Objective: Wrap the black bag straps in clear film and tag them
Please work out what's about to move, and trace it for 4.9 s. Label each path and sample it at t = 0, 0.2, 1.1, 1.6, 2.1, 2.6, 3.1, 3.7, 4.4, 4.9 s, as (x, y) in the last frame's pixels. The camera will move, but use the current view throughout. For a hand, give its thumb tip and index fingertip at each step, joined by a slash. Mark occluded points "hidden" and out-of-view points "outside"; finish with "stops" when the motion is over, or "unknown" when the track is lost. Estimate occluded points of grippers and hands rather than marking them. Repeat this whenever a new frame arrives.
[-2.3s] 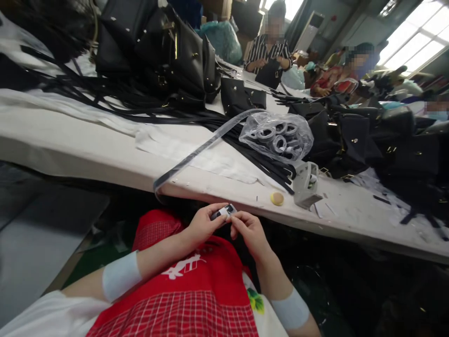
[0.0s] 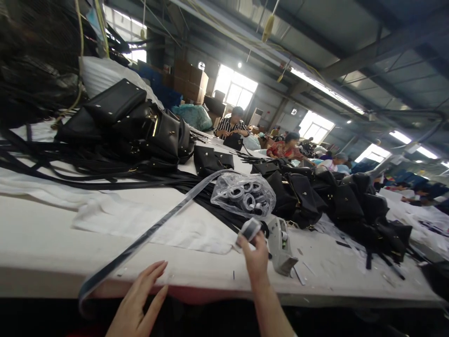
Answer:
coiled black strap in clear film: (249, 230) (268, 197) hidden hidden hidden hidden hidden hidden hidden hidden
long black strap in clear film: (151, 231) (151, 231) outside outside outside (161, 292) (144, 295) (137, 313) (143, 286) (112, 262)
left hand: (161, 289)/(166, 264) (144, 272)/(142, 253) unknown
right hand: (240, 234)/(242, 234) (261, 200)/(263, 203) outside outside (206, 307)/(212, 308) (157, 314)/outside outside outside/(133, 316) (150, 322)/(152, 296) outside

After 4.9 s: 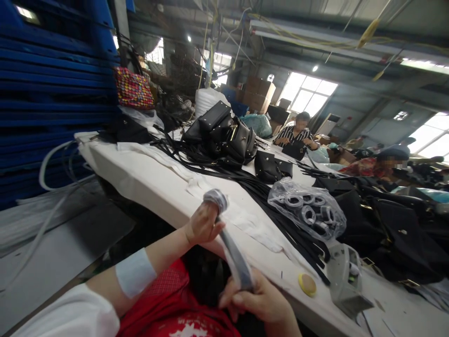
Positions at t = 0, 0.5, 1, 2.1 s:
long black strap in clear film: (219, 208) (223, 229) (232, 226) (228, 322)
left hand: (227, 222)/(225, 213) (222, 205)/(224, 233) (240, 234)/(236, 233) (242, 289)/(250, 284)
right hand: (237, 292)/(223, 299) (244, 255)/(241, 256) (235, 256)/(229, 271) (233, 310)/(231, 306)

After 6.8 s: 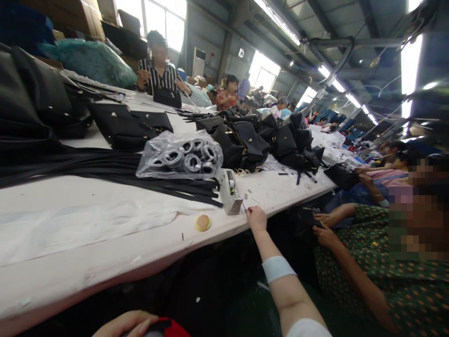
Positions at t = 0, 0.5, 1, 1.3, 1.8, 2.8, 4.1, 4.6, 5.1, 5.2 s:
stack of white paper strips: (250, 204) (249, 205) (255, 195) (199, 220) (200, 231) (204, 254) outside (275, 233) (228, 237) (232, 244)
right hand: (247, 210)/(247, 211) (247, 210)/(248, 211) (257, 202)/(254, 204) (210, 228)/(208, 229) unknown

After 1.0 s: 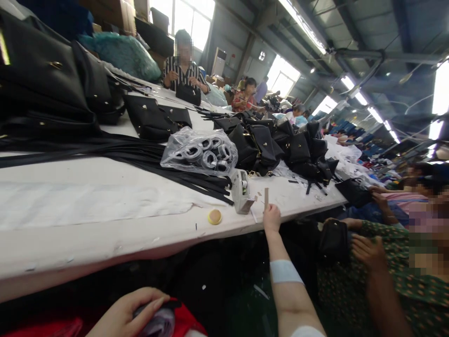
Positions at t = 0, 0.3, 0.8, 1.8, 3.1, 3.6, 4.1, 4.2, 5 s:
long black strap in clear film: (156, 321) outside outside outside hidden outside outside outside outside
stack of white paper strips: (267, 198) (213, 214) (213, 224) (215, 246) (171, 328) (286, 237) (239, 234) (241, 241) (230, 253)
left hand: (167, 299)/(170, 307) (163, 302)/(168, 308) (152, 319)/(159, 321) (156, 314)/(163, 317) outside (179, 312)/(173, 329) (184, 308)/(177, 325) (182, 309)/(175, 327) (171, 315)/(169, 329)
right hand: (268, 205)/(264, 207) (223, 223)/(221, 223) unknown

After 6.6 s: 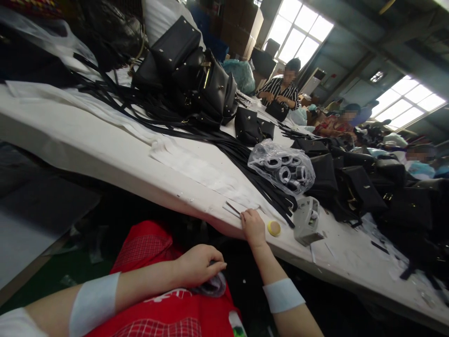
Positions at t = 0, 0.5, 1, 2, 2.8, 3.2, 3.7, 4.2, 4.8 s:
long black strap in clear film: (211, 284) (212, 284) (207, 272) (225, 226) (210, 267) (208, 270) (204, 279) (219, 260) (228, 259)
white paper tag: hidden hidden (248, 218) (218, 211) (219, 244) (217, 259) (213, 267) (228, 255) (230, 255)
left hand: (226, 265)/(225, 272) (226, 266)/(225, 273) (216, 248)/(217, 254) (217, 226)/(222, 222) (221, 248)/(221, 251) (215, 268)/(220, 231) (210, 276)/(211, 276) (233, 250)/(233, 254) (236, 250)/(233, 252)
right hand: (242, 214)/(240, 217) (244, 214)/(242, 218) (258, 233)/(256, 238) (221, 234)/(216, 234) (224, 245)/(223, 246) (219, 260)/(221, 251) (219, 270)/(213, 269) (227, 272)/(235, 241) (324, 220)/(319, 225)

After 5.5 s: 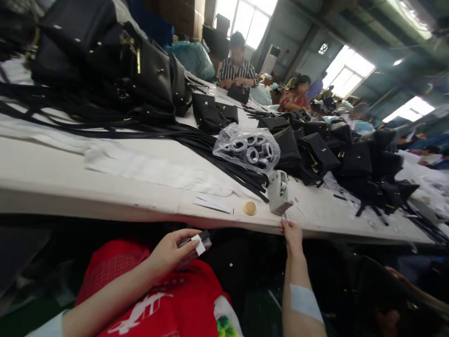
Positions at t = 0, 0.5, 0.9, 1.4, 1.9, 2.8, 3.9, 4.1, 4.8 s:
long black strap in clear film: (194, 247) (190, 231) (186, 231) (182, 229) (181, 232) (175, 230) (196, 232) (242, 172) hidden
white paper tag: (199, 245) (192, 231) (189, 231) (184, 229) (182, 229) (175, 229) (194, 230) (242, 168) hidden
left hand: (205, 237)/(204, 232) (195, 231)/(195, 223) (188, 228)/(192, 223) (184, 227)/(187, 221) (185, 229)/(188, 225) (177, 231)/(182, 222) (189, 220)/(196, 214) (169, 195)/(164, 181) (148, 182)/(144, 175)
right hand: (279, 210)/(281, 218) (196, 238)/(197, 244) (191, 236)/(196, 246) (195, 237)/(195, 241) (184, 237)/(187, 243) (176, 234)/(177, 240) (197, 239)/(193, 221) (242, 175)/(246, 165) (209, 155)/(207, 156)

